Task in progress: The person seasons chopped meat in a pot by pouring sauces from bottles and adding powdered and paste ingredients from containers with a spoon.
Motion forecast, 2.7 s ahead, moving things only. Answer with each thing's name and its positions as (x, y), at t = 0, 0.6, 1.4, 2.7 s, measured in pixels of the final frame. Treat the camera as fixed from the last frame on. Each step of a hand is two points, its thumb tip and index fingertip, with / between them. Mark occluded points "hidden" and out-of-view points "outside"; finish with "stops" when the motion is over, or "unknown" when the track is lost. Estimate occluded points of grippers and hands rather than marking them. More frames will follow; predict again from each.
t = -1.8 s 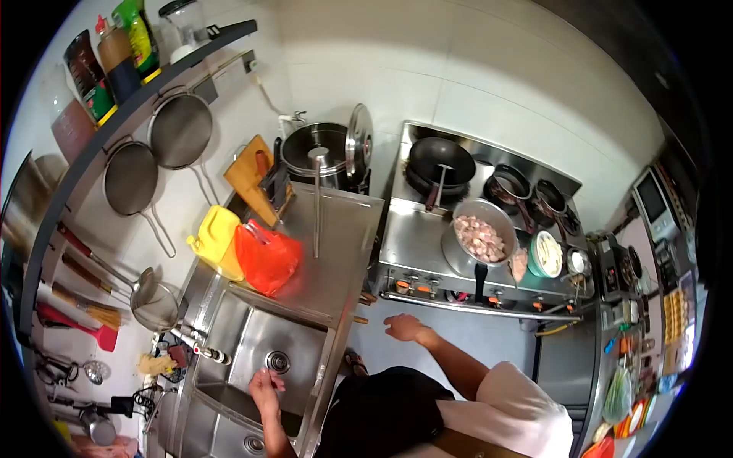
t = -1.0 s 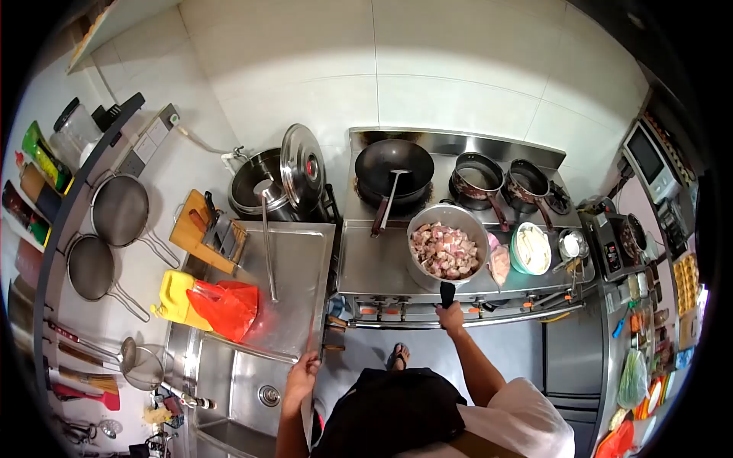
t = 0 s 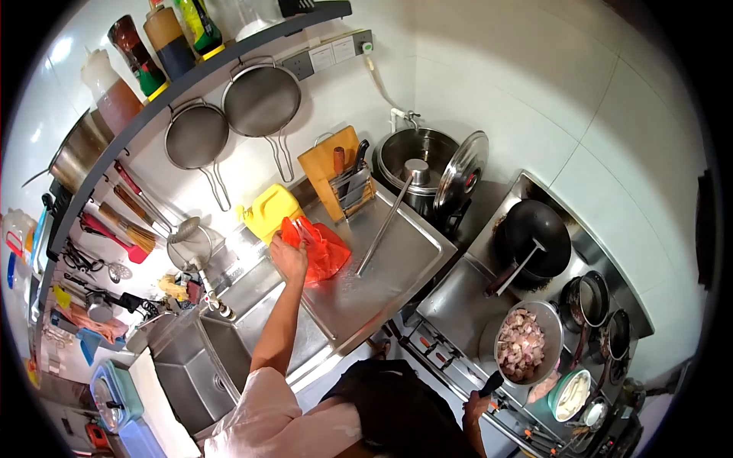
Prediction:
red plastic bag: (320, 251) (313, 251) (313, 276) (311, 277)
left hand: (300, 242)/(281, 233) (276, 249)/(280, 247) (280, 297)/(278, 288) (276, 278)/(271, 278)

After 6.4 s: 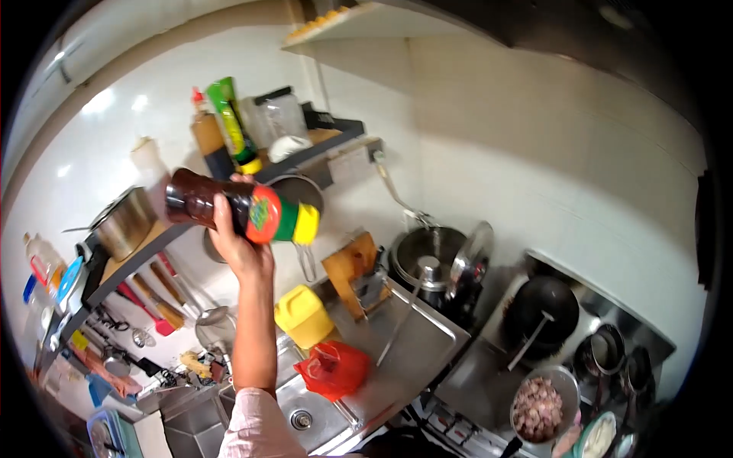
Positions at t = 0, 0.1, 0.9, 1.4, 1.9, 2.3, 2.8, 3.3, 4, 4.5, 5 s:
dark sauce bottle with yellow cap: (238, 208) (318, 245) (498, 377) (533, 346) (602, 388) (600, 378) (616, 385) (619, 375) (612, 373) (579, 340) (525, 333)
left hand: (240, 210)/(255, 191) (293, 232)/(314, 217) (511, 369)/(515, 355) (540, 345)/(543, 328) (599, 402)/(611, 385) (599, 395)/(609, 375) (614, 400)/(624, 382) (618, 391)/(626, 375) (611, 392)/(621, 375) (583, 333)/(584, 319) (523, 322)/(528, 315)
right hand: outside (509, 449)/(513, 452) (518, 419)/(504, 410) (532, 419)/(533, 414) (596, 402)/(621, 380) (597, 395)/(616, 373) (615, 398)/(633, 377) (618, 390)/(637, 369) (612, 391)/(631, 371) (620, 384)/(629, 376) (570, 378)/(544, 375)

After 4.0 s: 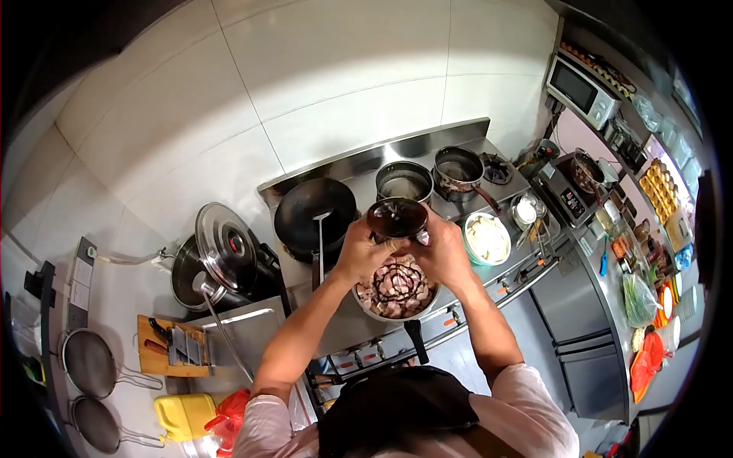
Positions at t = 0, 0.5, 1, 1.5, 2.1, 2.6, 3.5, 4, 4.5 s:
dark sauce bottle with yellow cap: (397, 223) (328, 232) (275, 278) (75, 412) hidden hidden hidden hidden hidden
squeeze bottle of dark sauce: hidden hidden hidden hidden hidden hidden hidden (32, 343) (238, 280)
left hand: (409, 245)/(404, 220) (313, 231)/(304, 217) (249, 282)/(252, 269) unknown
right hand: (409, 244)/(410, 209) (415, 227)/(420, 209) (352, 271)/(333, 287) (317, 290)/(310, 291) (337, 298)/(336, 291) (346, 311)/(338, 305) (350, 317)/(346, 310) (358, 316)/(353, 311) (425, 320)/(422, 313)

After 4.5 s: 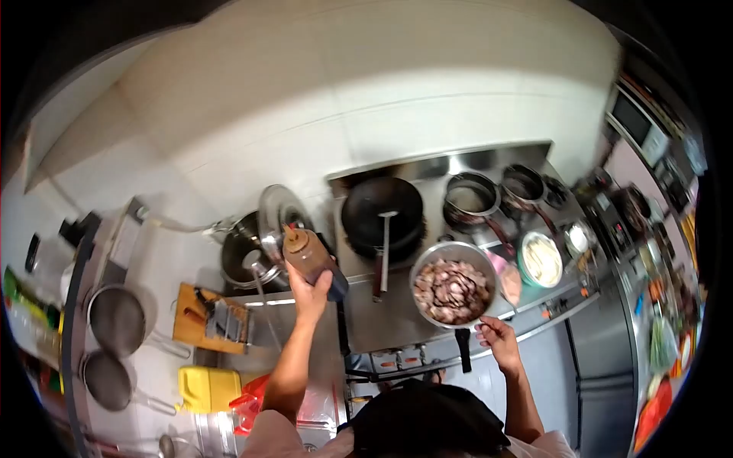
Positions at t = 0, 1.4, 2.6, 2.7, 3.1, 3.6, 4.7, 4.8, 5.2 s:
squeeze bottle of dark sauce: (314, 262) (416, 268) (432, 279) (437, 279) (444, 292) (408, 273) (426, 287) (418, 282) (427, 280)
left hand: (331, 269)/(304, 245) (419, 283)/(417, 269) (435, 283)/(437, 279) (439, 285)/(440, 280) (448, 298)/(449, 290) (413, 289)/(415, 282) (428, 293)/(430, 288) (422, 289)/(424, 283) (432, 289)/(432, 274)
right hand: (484, 327)/(480, 321) (517, 345)/(514, 339) stops

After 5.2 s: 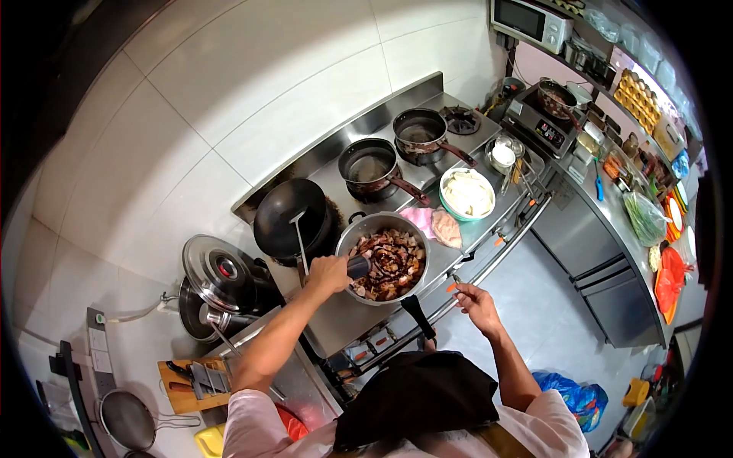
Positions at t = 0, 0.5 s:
left hand: (347, 278)/(342, 263) (358, 295)/(338, 274)
right hand: (460, 296)/(457, 290) (436, 295)/(432, 287)

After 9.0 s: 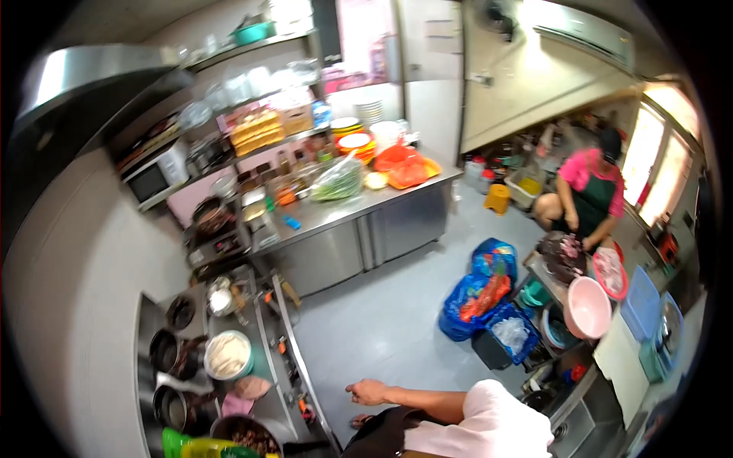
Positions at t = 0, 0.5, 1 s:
green bottle with yellow cap: (206, 448) (214, 456) outside
left hand: outside/(209, 450) outside/(202, 452) outside
right hand: (351, 400)/(348, 392) (268, 448)/(258, 434) (251, 457)/outside

